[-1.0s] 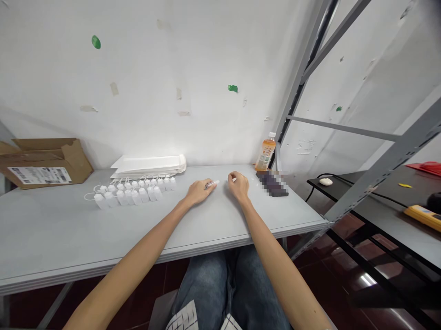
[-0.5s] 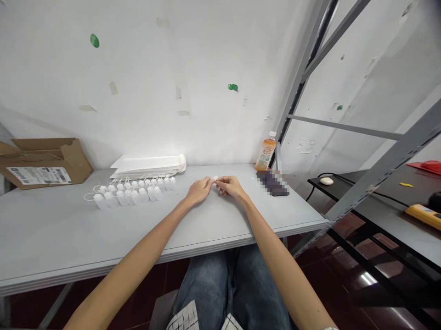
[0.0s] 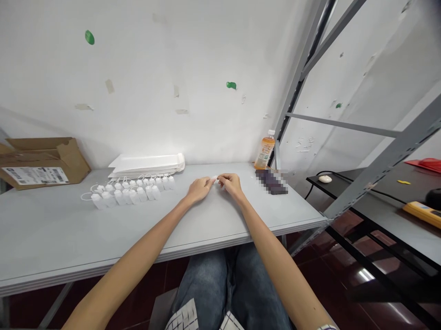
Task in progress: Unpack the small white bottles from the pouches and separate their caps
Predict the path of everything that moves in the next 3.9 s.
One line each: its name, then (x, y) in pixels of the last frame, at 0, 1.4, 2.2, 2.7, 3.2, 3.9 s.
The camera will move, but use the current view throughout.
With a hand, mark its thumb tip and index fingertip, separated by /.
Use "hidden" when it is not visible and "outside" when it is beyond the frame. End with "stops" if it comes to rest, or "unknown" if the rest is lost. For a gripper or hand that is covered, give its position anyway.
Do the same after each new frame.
small white bottle: (212, 181) (211, 179) (200, 177) (196, 171) stops
small white bottle: (172, 182) (172, 182) (172, 182) (172, 182) (172, 182) (181, 188)
small white bottle cap: (171, 178) (171, 178) (171, 178) (171, 178) (175, 184) (180, 193)
left hand: (214, 179)/(210, 188) (214, 180)/(213, 184) (201, 181)/(199, 179) (197, 174)/(195, 174) stops
right hand: (219, 177)/(216, 180) (238, 178)/(235, 179) stops

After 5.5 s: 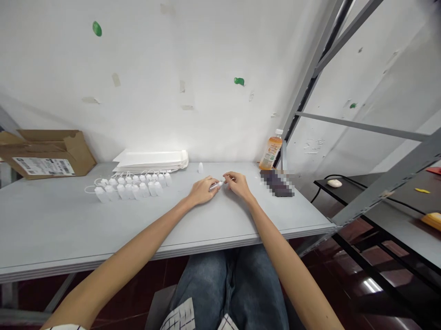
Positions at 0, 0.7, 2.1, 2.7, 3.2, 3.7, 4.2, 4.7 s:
small white bottle cap: (220, 183) (219, 182) (221, 180) (216, 174) (218, 178) stops
left hand: (218, 186)/(219, 184) (214, 184)/(219, 181) (217, 181)/(219, 180) (212, 180)/(215, 175) (213, 183)/(216, 177) (214, 185)/(216, 179) (217, 184)/(216, 181) (221, 179)/(217, 183)
right hand: (227, 177)/(222, 178) (224, 182)/(221, 185) (227, 179)/(225, 180) (226, 183)/(222, 184) (229, 172)/(226, 180) (218, 179)/(219, 185) stops

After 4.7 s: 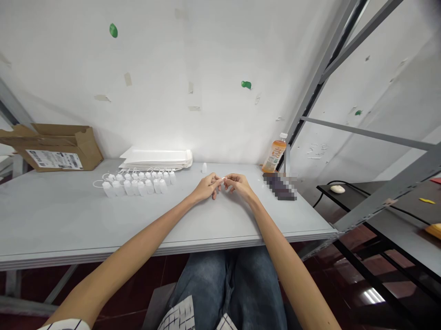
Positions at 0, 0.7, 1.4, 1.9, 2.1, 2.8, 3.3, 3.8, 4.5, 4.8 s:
small white bottle cap: (223, 180) (223, 180) (222, 182) (223, 182) (223, 182) (225, 179) (224, 179) (228, 176) (235, 179) (235, 180)
left hand: (225, 180)/(220, 183) (220, 176)/(220, 184) (221, 178)/(219, 184) (221, 177)/(218, 180) (221, 176)/(217, 180) (225, 181)/(220, 182) (223, 174)/(217, 188) (218, 170)/(212, 187) (220, 172)/(219, 183) (221, 172)/(219, 184)
right hand: (223, 179)/(224, 182) (223, 180)/(223, 181) (222, 182)/(223, 182) (223, 185)/(223, 181) (223, 185)/(224, 181) (225, 179)/(226, 181) (225, 179)/(224, 179) (228, 176)/(228, 173) (238, 181)/(236, 177) (237, 182)/(235, 178)

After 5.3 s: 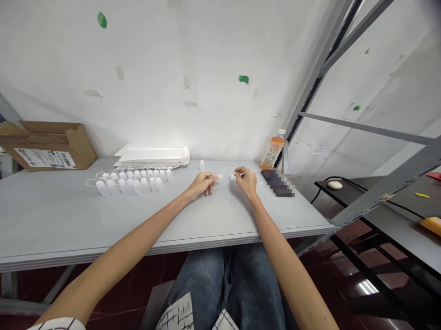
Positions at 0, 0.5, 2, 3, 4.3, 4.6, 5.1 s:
small white bottle: (217, 178) (219, 181) (218, 174) (213, 171) (202, 165) stops
left hand: (221, 176)/(216, 182) (223, 180)/(222, 183) (224, 176)/(217, 183) (216, 172)/(214, 175) (196, 171)/(193, 163) (197, 170)/(191, 163) (197, 173)/(193, 167)
right hand: (239, 174)/(234, 172) (225, 176)/(225, 178) (254, 169)/(250, 169) (246, 177)/(243, 175) stops

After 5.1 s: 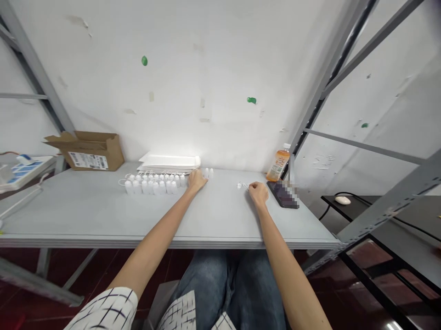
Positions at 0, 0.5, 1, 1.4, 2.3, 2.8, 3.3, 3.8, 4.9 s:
small white bottle: (183, 181) (183, 180) (183, 179) (215, 178) (217, 184) stops
left hand: (206, 179)/(203, 174) (189, 168)/(188, 166) (183, 172)/(184, 173) (215, 174)/(214, 177) (221, 182)/(219, 184) (218, 180)/(218, 181) (217, 182)/(217, 182) (217, 181)/(216, 181) (216, 178)/(214, 180)
right hand: (252, 188)/(249, 186) (251, 187)/(248, 186) (252, 187)/(248, 186) (241, 177)/(238, 179) (224, 185)/(223, 184) stops

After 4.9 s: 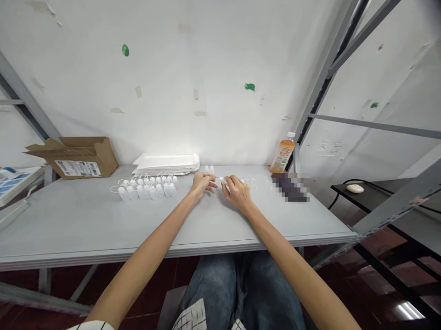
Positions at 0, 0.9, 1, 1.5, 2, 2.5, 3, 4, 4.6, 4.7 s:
left hand: (217, 176)/(215, 178) (227, 180)/(227, 178) (228, 181)/(227, 179) (226, 179)/(223, 182) (228, 177)/(218, 186) (230, 178)/(227, 181) (231, 181)/(226, 187) (231, 180)/(224, 188) (231, 183)/(228, 184) (230, 182)/(226, 185)
right hand: (224, 183)/(224, 182) (227, 182)/(226, 180) (226, 183)/(226, 180) (226, 182)/(225, 184) (226, 181)/(226, 188) (231, 178)/(228, 182) stops

